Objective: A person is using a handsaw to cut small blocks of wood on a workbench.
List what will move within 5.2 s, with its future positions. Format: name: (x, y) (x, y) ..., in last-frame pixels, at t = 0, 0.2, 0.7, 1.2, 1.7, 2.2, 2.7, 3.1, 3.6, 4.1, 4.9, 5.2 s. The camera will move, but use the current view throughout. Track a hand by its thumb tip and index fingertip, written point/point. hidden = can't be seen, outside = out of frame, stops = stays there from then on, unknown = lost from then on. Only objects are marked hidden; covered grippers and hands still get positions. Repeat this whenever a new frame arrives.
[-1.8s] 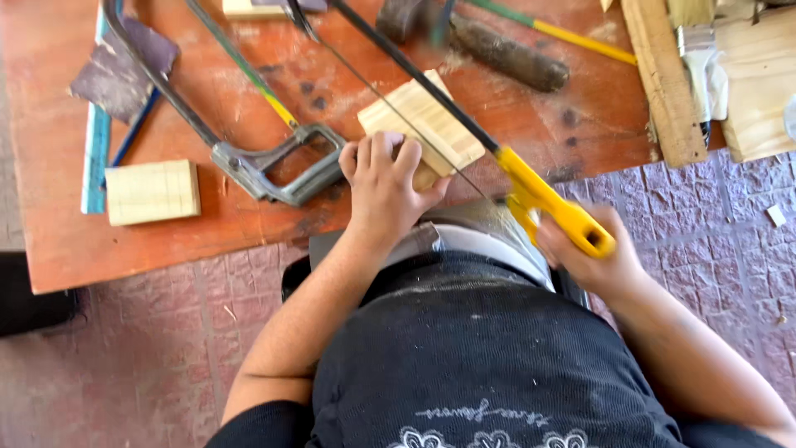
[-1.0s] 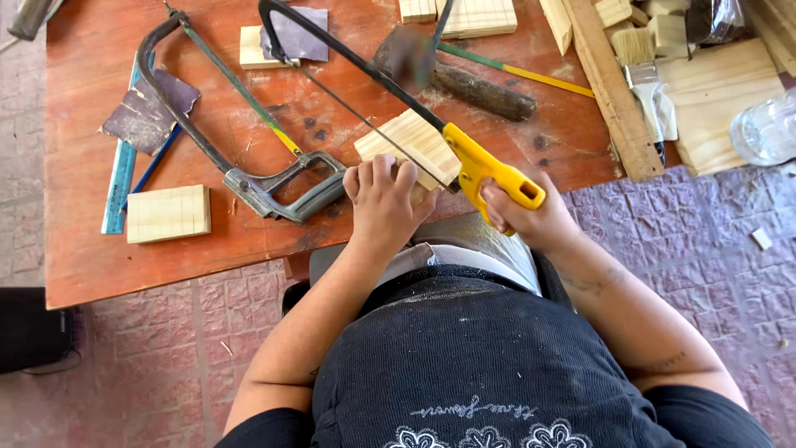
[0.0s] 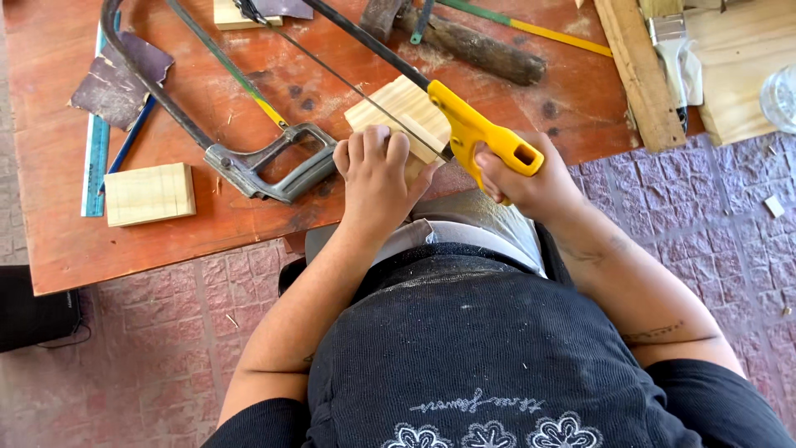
hacksaw with yellow handle: (425, 87) (464, 137) (432, 111) (425, 97) (425, 106) (434, 95) (483, 157) (448, 112) (445, 98) (463, 110) (474, 126) (504, 155)
left hand: (433, 171)/(398, 152) (432, 170)/(395, 153) (423, 165)/(388, 132) (415, 161)/(425, 130) (418, 170)/(412, 143) (429, 172)/(417, 147) stops
right hand: (489, 170)/(499, 195) (521, 210)/(530, 230) (489, 181)/(499, 194) (501, 187)/(503, 180) (497, 207)/(495, 202) (482, 216)/(489, 220) (530, 256)/(540, 275) (503, 222)/(508, 234) (501, 210)/(504, 223) (507, 217)/(516, 236) (513, 225)/(520, 236) (524, 243)/(531, 258)

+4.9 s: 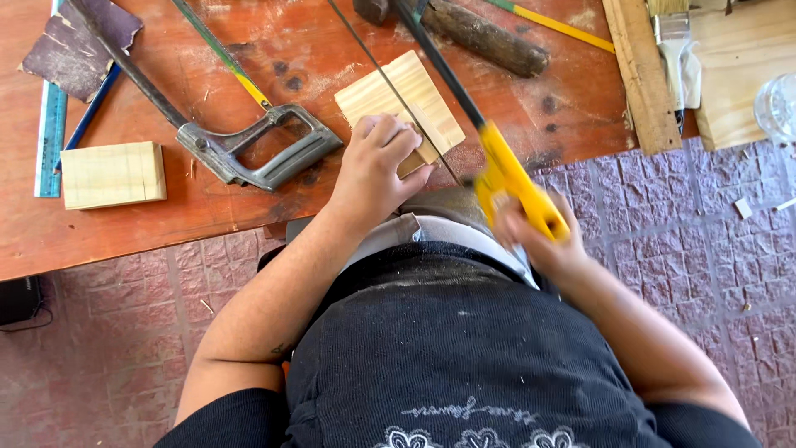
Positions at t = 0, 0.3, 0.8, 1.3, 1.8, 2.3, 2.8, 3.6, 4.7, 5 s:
hacksaw with yellow handle: (475, 118) (504, 152) (505, 161) (498, 151) (485, 127) (460, 96) (457, 87) (463, 120) (465, 63) (446, 60)
small wooden block with saw cuts: (419, 148) (419, 141) (419, 149) (411, 140) (414, 142) (412, 143) (414, 139) (421, 149) (420, 120) (419, 136)
left hand: (427, 167)/(418, 145) (426, 162)/(414, 140) (423, 166)/(412, 146) (421, 159)/(405, 141) (421, 161)/(406, 143) (422, 162)/(409, 141) (424, 163)/(409, 142) (418, 173)/(412, 148) (424, 118)/(413, 101) (410, 122)/(393, 109)
right hand: (510, 225)/(516, 236) (519, 244)/(526, 259) (514, 242)/(522, 261) (518, 245)/(526, 257) (511, 230)/(518, 249) (502, 218)/(509, 233) (504, 213)/(510, 229) (493, 232)/(502, 246) (487, 199)/(487, 211) (475, 200)/(476, 205)

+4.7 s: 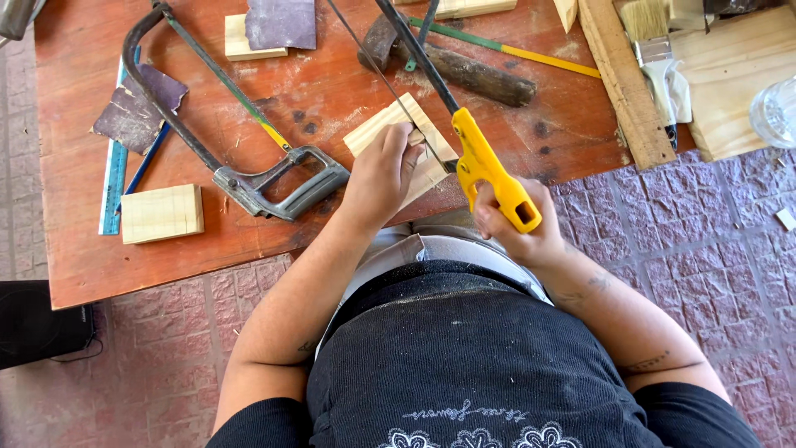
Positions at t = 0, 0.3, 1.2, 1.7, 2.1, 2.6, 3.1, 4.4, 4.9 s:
hacksaw with yellow handle: (450, 102) (422, 94) (419, 132) (434, 128) (462, 163) (470, 187) (469, 167) (448, 144) (560, 94)
small wooden block with saw cuts: (422, 152) (421, 166) (408, 165) (410, 167) (413, 169) (416, 170) (417, 168) (413, 168) (411, 147)
left hand: (424, 151)/(414, 136) (412, 154)/(396, 144) (426, 187)/(401, 149) (427, 186)/(405, 156) (429, 187)/(405, 158) (430, 187)/(408, 163) (431, 187)/(409, 161) (426, 187)/(405, 156) (427, 168)/(403, 136)
right hand: (479, 218)/(481, 229) (469, 219)/(470, 224) (483, 239)/(490, 254) (483, 232)/(496, 254) (513, 266)/(522, 283) (520, 275)/(531, 290) (511, 254)/(520, 263) (512, 247)/(522, 261) (570, 180)/(574, 178)

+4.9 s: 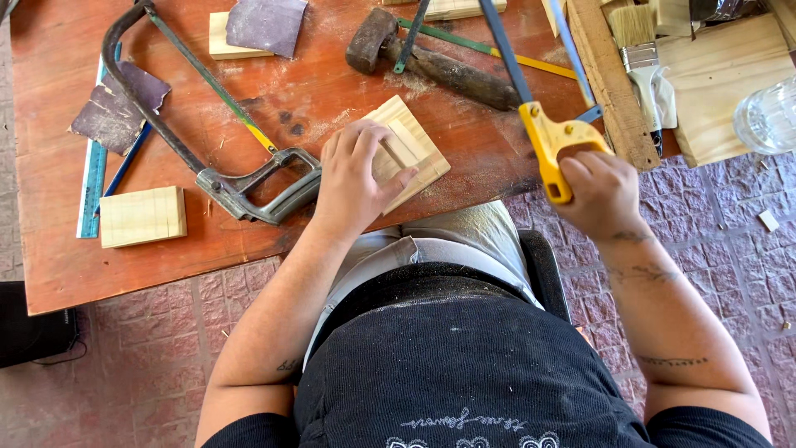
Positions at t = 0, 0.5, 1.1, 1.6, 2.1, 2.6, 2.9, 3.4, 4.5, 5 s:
hacksaw with yellow handle: (545, 100) (543, 90) (491, 62) stops
gray metal hacksaw: (204, 137) (204, 137) (204, 137) (199, 145) (198, 105) (442, 65) (485, 73) (491, 86) (435, 150) (467, 149)
small wooden block with saw cuts: (397, 151) (409, 152) (405, 154) (405, 154) (405, 154) (405, 154) (407, 156) (397, 151) (410, 173) (433, 171)
left hand: (413, 171)/(389, 140) (411, 188)/(397, 149) (389, 198)/(376, 166) (292, 252)/(299, 245) (278, 245)/(279, 259) (330, 203)/(326, 198) (405, 187)/(382, 141) (399, 176)/(377, 148) (422, 197)/(401, 163) (447, 198)/(425, 162)
right hand: (556, 183)/(561, 181) (538, 174)/(575, 159) (487, 128)/(508, 124) (273, 219)/(276, 204) (275, 180)/(285, 168) (474, 163)/(485, 173) (515, 187)/(524, 199) (533, 214)/(536, 221) (495, 271)/(502, 274) (521, 281)/(527, 286)

